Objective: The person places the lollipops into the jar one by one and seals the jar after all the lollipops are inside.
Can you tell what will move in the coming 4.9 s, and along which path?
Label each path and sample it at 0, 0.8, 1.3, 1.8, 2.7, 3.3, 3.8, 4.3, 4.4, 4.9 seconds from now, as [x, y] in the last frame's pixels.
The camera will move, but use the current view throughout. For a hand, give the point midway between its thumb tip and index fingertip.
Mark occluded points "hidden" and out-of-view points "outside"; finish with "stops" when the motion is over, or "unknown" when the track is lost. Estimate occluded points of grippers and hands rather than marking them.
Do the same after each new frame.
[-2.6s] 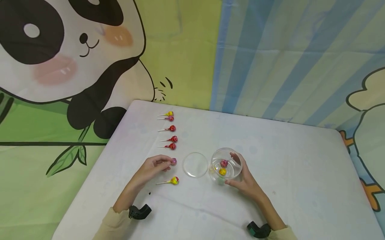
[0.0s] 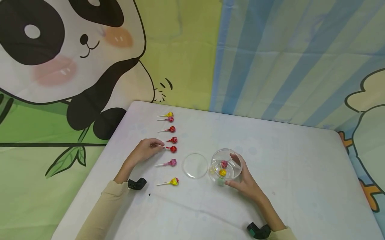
red lollipop: [172, 149] [178, 148] [195, 154] [211, 158] [216, 162] stops
left hand: [162, 147] [168, 146] [181, 151] [195, 155] [198, 148] [193, 149] [189, 148] [178, 139] [174, 134] [156, 118]

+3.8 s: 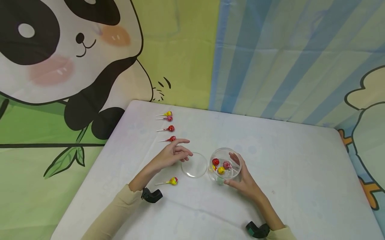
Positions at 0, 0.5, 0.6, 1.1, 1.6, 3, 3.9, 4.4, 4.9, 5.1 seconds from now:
pink lollipop: [168, 119] [168, 119] [168, 119] [168, 119] [168, 119] [169, 122] [214, 148] [223, 159] stops
left hand: [187, 148] [177, 138] [173, 134] [154, 117] [157, 121] [159, 120] [200, 142] [210, 150] stops

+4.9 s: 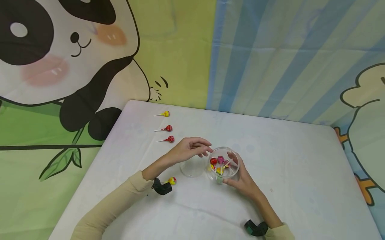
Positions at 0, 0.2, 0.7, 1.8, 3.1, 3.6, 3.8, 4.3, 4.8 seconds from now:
yellow lollipop: [172, 181] [172, 181] [172, 181] [172, 181] [169, 183] [168, 180] [172, 175] [192, 165] [213, 157]
left hand: [208, 148] [206, 149] [205, 149] [163, 179] [159, 182] [157, 176] [159, 172] [177, 161] [198, 151]

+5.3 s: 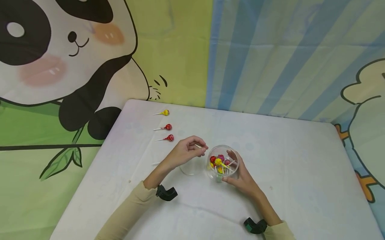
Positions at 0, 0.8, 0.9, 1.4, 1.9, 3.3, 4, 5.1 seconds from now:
pink lollipop: [169, 161] [169, 161] [169, 161] [169, 161] [169, 161] [169, 159] [182, 154] [224, 161]
left hand: [203, 148] [181, 148] [178, 149] [158, 155] [147, 159] [157, 159] [168, 154] [214, 146]

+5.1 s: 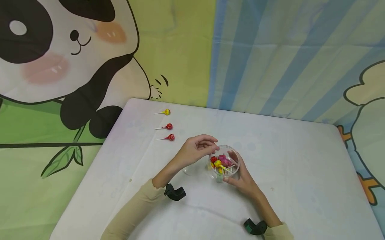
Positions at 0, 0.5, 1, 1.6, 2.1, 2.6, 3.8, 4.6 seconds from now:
red lollipop: [168, 127] [168, 127] [168, 127] [168, 127] [168, 127] [168, 127] [165, 127] [176, 123]
left hand: [215, 146] [207, 145] [201, 145] [186, 137] [156, 123] [157, 129] [154, 126] [165, 122]

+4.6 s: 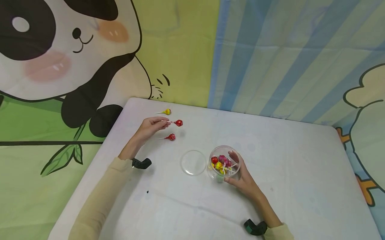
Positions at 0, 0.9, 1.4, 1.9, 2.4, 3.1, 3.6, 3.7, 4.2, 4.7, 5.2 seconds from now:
red lollipop: [177, 123] [214, 159] [217, 169] stops
red lollipop: [171, 137] [171, 137] [171, 137] [171, 137] [171, 137] [171, 137] [171, 137] [170, 137] [172, 135] [186, 135] [205, 142]
left hand: [166, 122] [204, 150] [196, 147] [163, 149] [151, 149] [147, 147] [157, 139] [160, 139] [163, 138] [173, 132] [189, 141]

